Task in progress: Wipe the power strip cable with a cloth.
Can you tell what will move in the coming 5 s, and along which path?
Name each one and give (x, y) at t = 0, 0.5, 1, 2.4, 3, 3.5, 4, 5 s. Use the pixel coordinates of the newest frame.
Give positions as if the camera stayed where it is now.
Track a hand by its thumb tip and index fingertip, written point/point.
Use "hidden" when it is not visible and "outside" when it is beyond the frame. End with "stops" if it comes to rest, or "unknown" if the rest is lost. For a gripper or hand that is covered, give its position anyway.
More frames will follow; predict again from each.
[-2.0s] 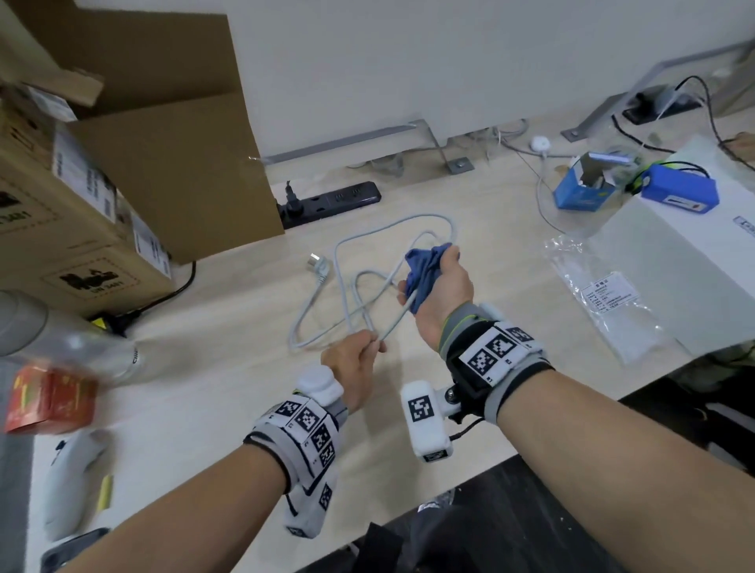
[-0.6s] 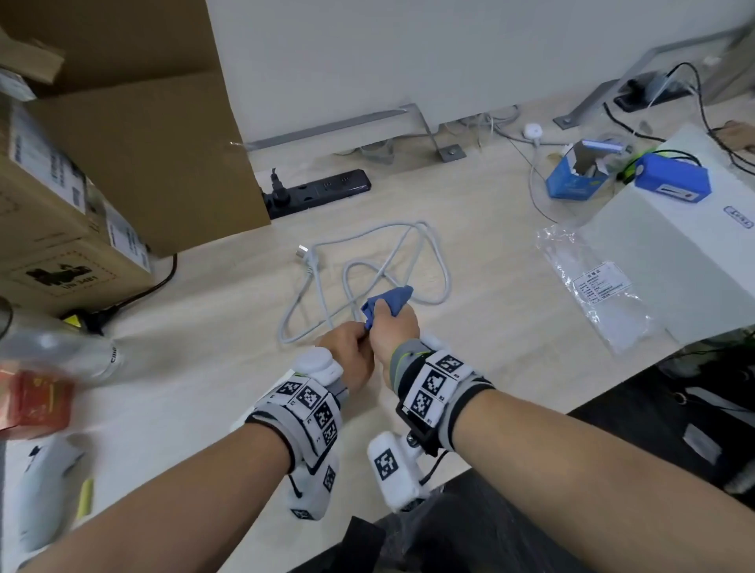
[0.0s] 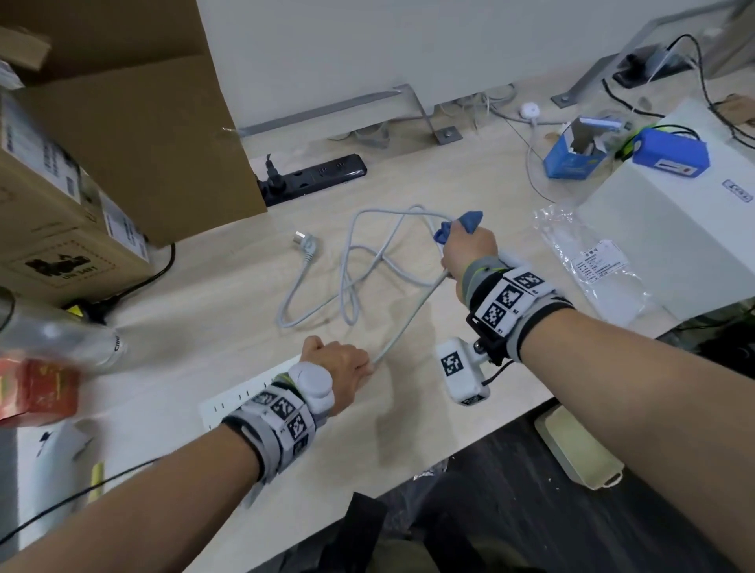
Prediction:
blue cloth: (460, 225) (481, 214) (452, 249) (481, 192) (453, 226) (466, 212) (445, 207) (420, 192)
white power strip with grey cable: (250, 393) (377, 285) (266, 382) (218, 379) (241, 370) (251, 334) (235, 339) (226, 398)
left hand: (365, 360)/(356, 374) (364, 344)/(364, 334) (392, 322)/(401, 336) (345, 361)/(345, 369) (460, 272)/(460, 295) (410, 349)/(378, 359) (443, 291)/(438, 281) (350, 275)/(348, 257)
right hand: (460, 223)/(450, 235) (474, 217)/(465, 225) (452, 245)/(439, 253) (493, 182)/(481, 197) (456, 208)/(449, 221) (459, 197)/(457, 200) (441, 187)/(437, 198) (437, 171)/(426, 178)

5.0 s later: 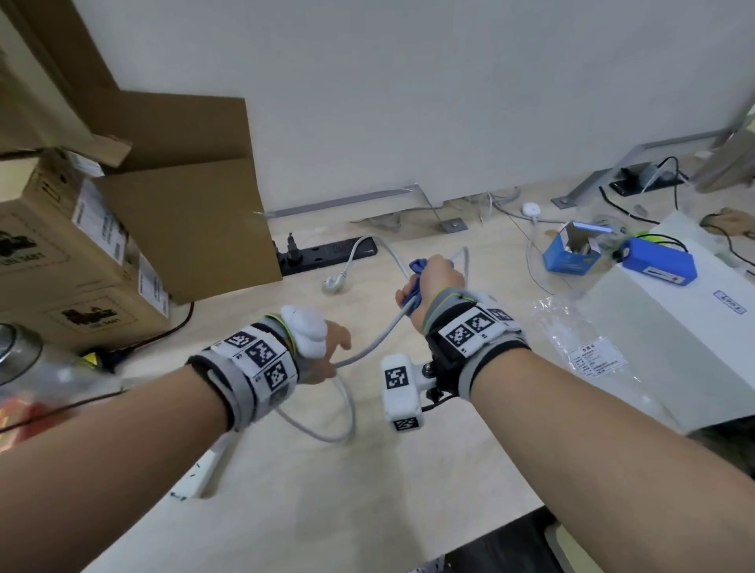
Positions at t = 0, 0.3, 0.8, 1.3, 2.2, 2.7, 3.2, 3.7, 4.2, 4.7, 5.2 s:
blue cloth: (414, 284) (409, 293) (432, 307) (415, 303) (436, 276) (378, 320) (434, 308) (398, 279) (367, 297) (402, 303) (368, 309)
white power strip with grey cable: (205, 467) (218, 397) (195, 482) (219, 393) (208, 403) (209, 399) (191, 479) (204, 397) (209, 372) (213, 389) (206, 407)
left hand: (343, 354)/(345, 335) (397, 329)/(390, 354) (295, 420)/(288, 416) (398, 342)/(373, 361) (362, 363)/(352, 372) (374, 334)/(357, 360) (291, 396)/(266, 406) (350, 350)/(354, 364) (341, 366)/(332, 360) (258, 442)/(263, 434) (360, 370)/(360, 373)
right hand: (431, 266)/(420, 272) (420, 269)/(405, 279) (440, 292)/(435, 293) (445, 267)/(445, 290) (464, 257)/(441, 262) (389, 302)/(381, 316) (445, 290)/(435, 296) (415, 259)/(397, 271) (379, 280)/(369, 297) (412, 288)/(394, 290) (380, 286)/(368, 300)

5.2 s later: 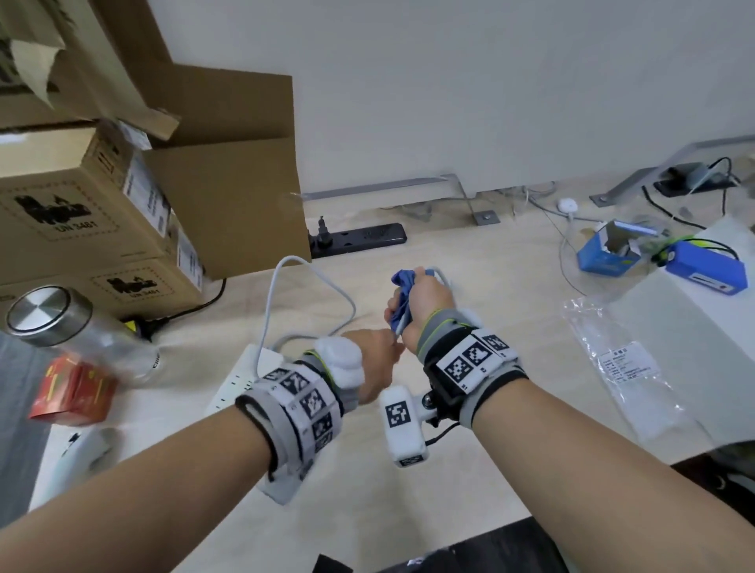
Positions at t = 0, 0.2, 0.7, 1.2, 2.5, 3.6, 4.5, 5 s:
blue cloth: (402, 298) (420, 300) (440, 279) (422, 264) (407, 276) (410, 302) (429, 327) (397, 286)
white power strip with grey cable: (243, 380) (253, 363) (258, 360) (252, 362) (357, 389) (251, 371) (359, 403) (238, 373)
left hand: (392, 357)/(392, 360) (381, 369)/(373, 366) (310, 408)/(311, 391) (373, 341)/(382, 357) (382, 310)/(377, 312) (410, 329)/(403, 344) (356, 321)/(378, 301) (381, 314)/(401, 322)
right hand: (416, 276)/(404, 289) (431, 286)/(428, 291) (455, 262)/(438, 270) (442, 245)/(423, 255) (422, 261)/(409, 273) (422, 275)/(407, 294) (436, 302)/(422, 306) (406, 269)/(385, 292)

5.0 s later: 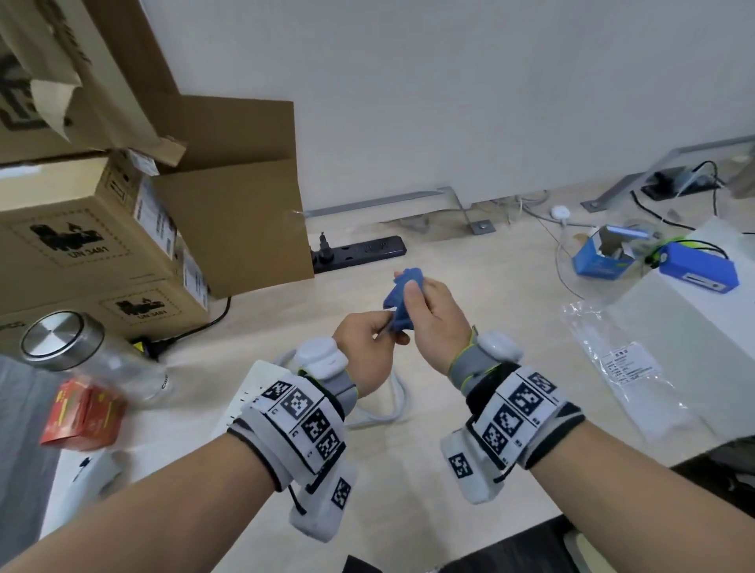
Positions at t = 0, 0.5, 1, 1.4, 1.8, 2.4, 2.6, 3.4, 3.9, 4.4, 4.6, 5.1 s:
blue cloth: (403, 298) (429, 270) (414, 281) (407, 286) (422, 283) (409, 279) (421, 291) (431, 295) (428, 276) (432, 276) (448, 286) (450, 289)
white power strip with grey cable: (252, 390) (252, 379) (255, 388) (253, 382) (252, 385) (255, 372) (378, 409) (259, 380) (389, 408) (392, 409) (390, 401) (266, 374)
left hand: (389, 325)/(408, 332) (389, 306)/(404, 328) (414, 322)/(418, 342) (401, 311)/(400, 340) (410, 321)/(398, 335) (409, 323)/(398, 344) (391, 303)/(380, 326) (410, 320)/(395, 320) (409, 302)/(399, 337) (404, 294)/(393, 326) (400, 278)/(390, 319) (421, 288)/(414, 337)
right hand: (411, 281)/(392, 304) (458, 243)/(413, 252) (424, 258)/(404, 282) (411, 262)/(397, 258) (428, 264)/(404, 285) (419, 263)/(399, 293) (439, 268)/(406, 281) (432, 279)/(417, 285) (431, 262)/(410, 283) (438, 261)/(416, 271) (467, 262)/(428, 271) (453, 267)/(433, 279)

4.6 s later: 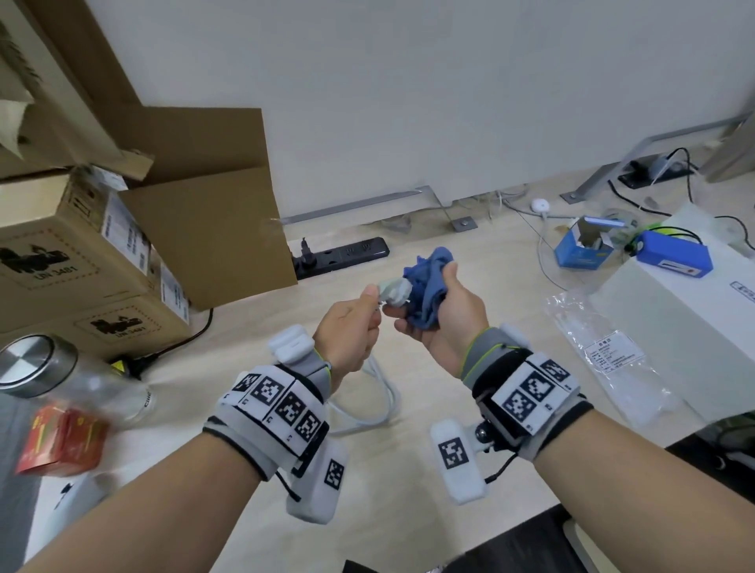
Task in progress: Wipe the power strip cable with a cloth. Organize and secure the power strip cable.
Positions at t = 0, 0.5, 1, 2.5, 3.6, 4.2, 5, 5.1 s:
blue cloth: (426, 287) (428, 290) (414, 271) (397, 265) (396, 307) (416, 305) (338, 339) (291, 352)
white power strip with grey cable: (372, 408) (245, 388) (251, 391) (247, 399) (244, 402) (236, 410) (229, 419) (229, 419)
left hand: (376, 282)/(367, 325) (397, 291)/(392, 342) (406, 309)/(398, 322) (401, 307)/(393, 299) (378, 302)/(378, 334) (388, 329)/(394, 338) (248, 410)/(251, 401) (228, 405)/(232, 393)
right hand: (443, 262)/(406, 273) (430, 267)/(411, 281) (415, 264)/(398, 280) (407, 261)/(396, 279) (396, 291)/(382, 298) (419, 300)/(402, 311) (339, 319)/(337, 338) (290, 325)/(279, 344)

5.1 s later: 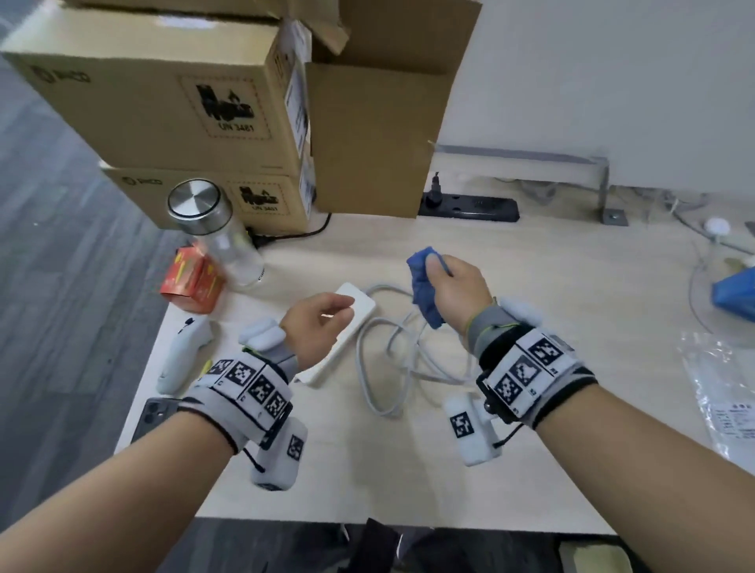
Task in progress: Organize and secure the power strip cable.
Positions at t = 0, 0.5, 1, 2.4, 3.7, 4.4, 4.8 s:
blue cloth: (425, 284) (270, 331) (221, 358) (227, 392) hidden (321, 423) hidden
white power strip with grey cable: (342, 325) (342, 325) (342, 325) (342, 325) (675, 215) (721, 372) (679, 382)
left hand: (350, 309)/(352, 300) (280, 329)/(288, 314) (219, 357)/(223, 346) (251, 394)/(257, 379) (607, 241)/(676, 184) (426, 305)/(467, 269) (476, 334)/(463, 328)
right hand: (433, 257)/(416, 271) (290, 288)/(285, 305) (261, 331)/(252, 332) (278, 400)/(275, 391) (639, 275)/(653, 268) (659, 365)/(640, 384) (609, 387)/(628, 410)

